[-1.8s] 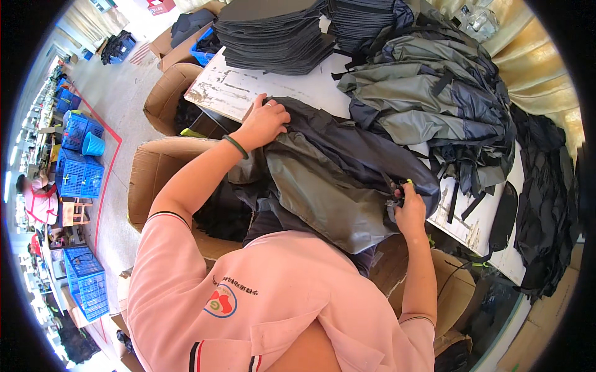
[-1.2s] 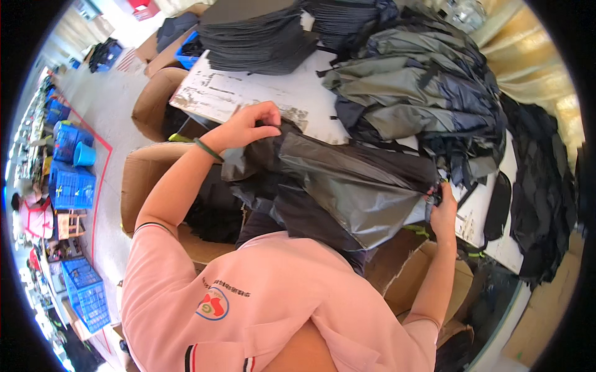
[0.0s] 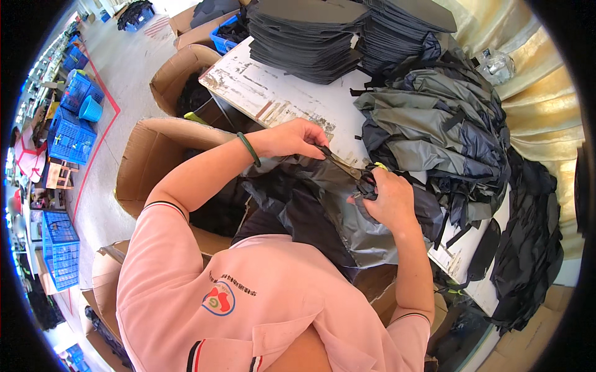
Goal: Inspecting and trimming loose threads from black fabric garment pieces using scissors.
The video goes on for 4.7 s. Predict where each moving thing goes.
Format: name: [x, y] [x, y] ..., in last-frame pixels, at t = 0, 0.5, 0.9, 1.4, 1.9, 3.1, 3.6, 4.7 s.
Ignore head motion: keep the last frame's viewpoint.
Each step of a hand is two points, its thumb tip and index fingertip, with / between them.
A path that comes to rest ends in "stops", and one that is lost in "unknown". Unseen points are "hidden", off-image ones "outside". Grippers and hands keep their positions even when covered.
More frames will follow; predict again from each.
black-handled scissors: [355, 174] [355, 175] [357, 179] [356, 179] [359, 177] [363, 246] [386, 248] [478, 178]
olive and black fabric bag piece: [331, 206] [330, 207] [330, 206] [331, 207] [332, 207] [339, 182] [345, 179] hidden
left hand: [323, 159]/[326, 154] [323, 160]/[325, 156] [322, 164]/[324, 160] [323, 164]/[326, 160] [321, 166]/[317, 158] [333, 102]/[332, 94] [322, 237]/[356, 224] [303, 115]/[312, 104]
right hand: [353, 198]/[378, 184] [352, 198]/[378, 181] [357, 201]/[377, 187] [354, 203]/[376, 187] [369, 203]/[375, 189] [363, 257]/[371, 244] [366, 254]/[374, 252] [471, 170]/[475, 180]

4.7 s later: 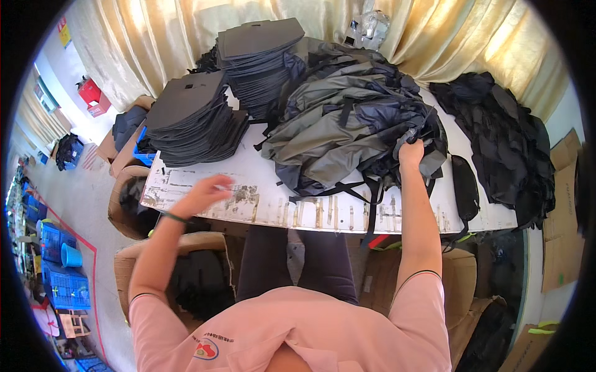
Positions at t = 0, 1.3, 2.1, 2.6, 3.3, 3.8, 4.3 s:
black-handled scissors: [410, 138] [325, 107] [360, 228] [330, 229] [431, 191] [360, 182] [315, 198]
olive and black fabric bag piece: [343, 138] [287, 204] [289, 232] [285, 231] [300, 229] [289, 230] [280, 235]
left hand: [225, 194]/[228, 180] [193, 240]/[196, 230] [260, 201]/[259, 199] [251, 194]/[254, 190] [244, 204]/[240, 204] [233, 206]/[230, 206] [241, 205]/[240, 201]
right hand: [398, 136]/[409, 141] [339, 134]/[345, 120] [361, 236]/[363, 223] [332, 237]/[336, 223] [413, 195]/[420, 194] [358, 193]/[360, 185] [322, 216]/[332, 198]

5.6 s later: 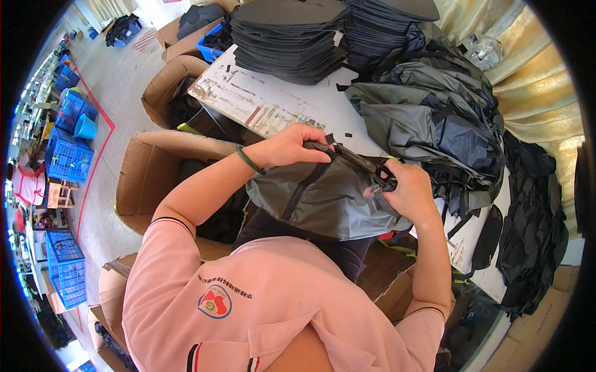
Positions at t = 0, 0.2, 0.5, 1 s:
left hand: [328, 161]/[328, 155] [330, 155]/[330, 149] [334, 152]/[336, 145] [333, 159]/[334, 151]

